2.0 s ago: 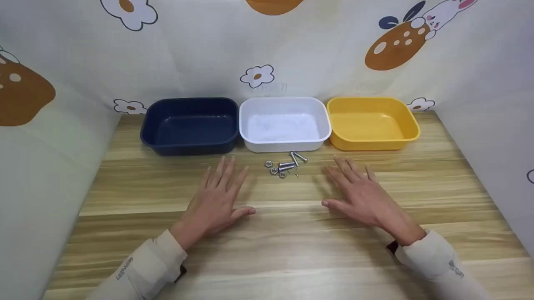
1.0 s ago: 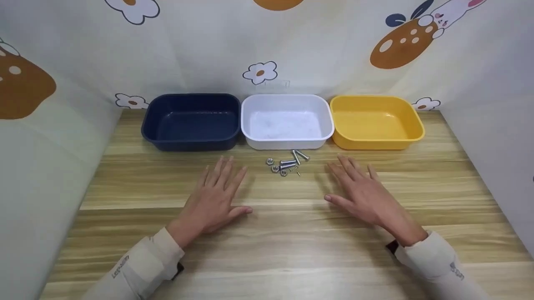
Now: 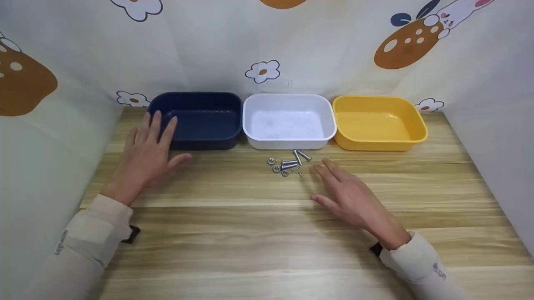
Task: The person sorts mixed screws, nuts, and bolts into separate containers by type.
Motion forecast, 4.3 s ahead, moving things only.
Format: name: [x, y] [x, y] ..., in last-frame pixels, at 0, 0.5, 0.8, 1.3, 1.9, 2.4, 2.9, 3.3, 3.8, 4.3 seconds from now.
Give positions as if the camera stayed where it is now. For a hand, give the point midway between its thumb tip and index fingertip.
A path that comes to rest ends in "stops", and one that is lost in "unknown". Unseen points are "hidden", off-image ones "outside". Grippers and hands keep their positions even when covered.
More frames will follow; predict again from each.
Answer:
right hand: [309, 182] [289, 184] [279, 188] [277, 181] [286, 172] [283, 175] [281, 175] stops

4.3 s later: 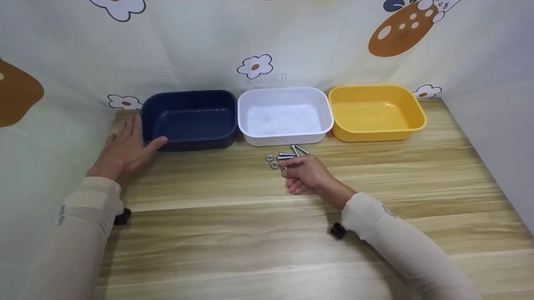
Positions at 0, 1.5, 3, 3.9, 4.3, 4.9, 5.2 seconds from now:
silver hex nut: [284, 168] [253, 128] hidden hidden hidden hidden hidden
right hand: [277, 173] [249, 131] [213, 117] [213, 118] [218, 113] stops

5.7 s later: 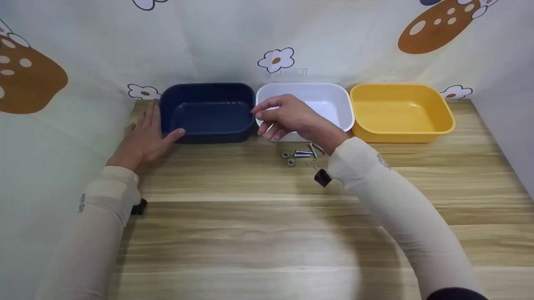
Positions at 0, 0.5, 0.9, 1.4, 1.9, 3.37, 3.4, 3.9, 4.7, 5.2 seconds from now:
silver hex nut: [291, 162] [291, 162] [291, 162] [291, 162] [291, 162] [293, 163] [293, 163] [293, 164] [294, 159] [288, 147]
right hand: [252, 117] [269, 126] [276, 137] [281, 152] [284, 162] [285, 171] [285, 171] [284, 170] [286, 168] [280, 154]

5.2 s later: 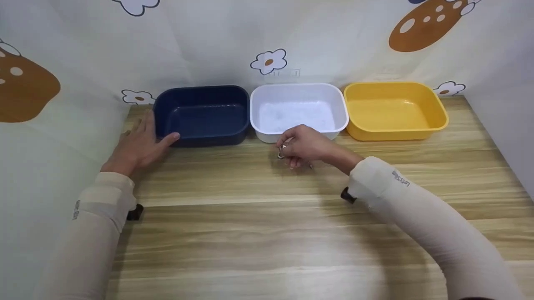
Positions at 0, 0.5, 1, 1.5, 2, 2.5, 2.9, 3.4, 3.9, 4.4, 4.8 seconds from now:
silver hex nut: [283, 148] [266, 136] [247, 126] hidden hidden hidden hidden hidden [239, 113] stops
right hand: [275, 155] [261, 141] [244, 132] [228, 124] [229, 118] [227, 119] [224, 121] [225, 124] [233, 129] [243, 132] [253, 133]

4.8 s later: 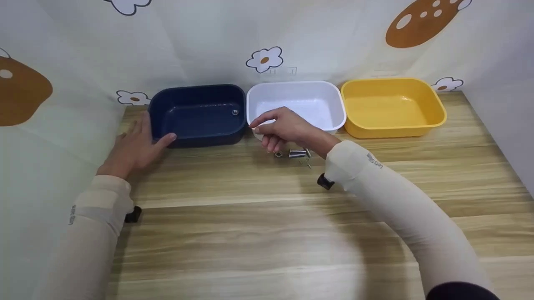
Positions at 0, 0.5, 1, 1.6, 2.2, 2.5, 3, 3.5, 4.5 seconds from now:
silver hex nut: [278, 154] [278, 154] [278, 154] [278, 154] [278, 154] [278, 154] [278, 155] [277, 155] [271, 139]
right hand: [250, 133] [264, 135] [276, 142] [274, 154] [273, 157] [274, 159] [273, 160] [273, 161] [268, 143]

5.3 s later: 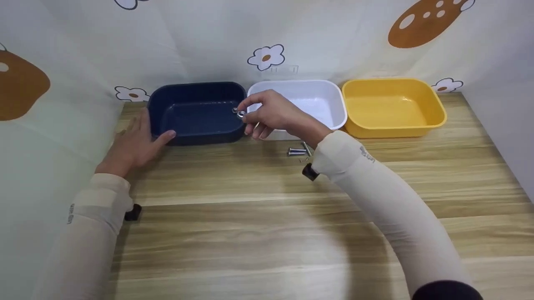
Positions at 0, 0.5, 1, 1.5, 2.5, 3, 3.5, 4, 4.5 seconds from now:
silver hex nut: [240, 113] [226, 106] [226, 106] hidden hidden hidden hidden hidden hidden
right hand: [238, 120] [222, 112] [221, 112] [225, 116] [228, 118] [250, 125] [278, 135] [293, 146] [297, 157]

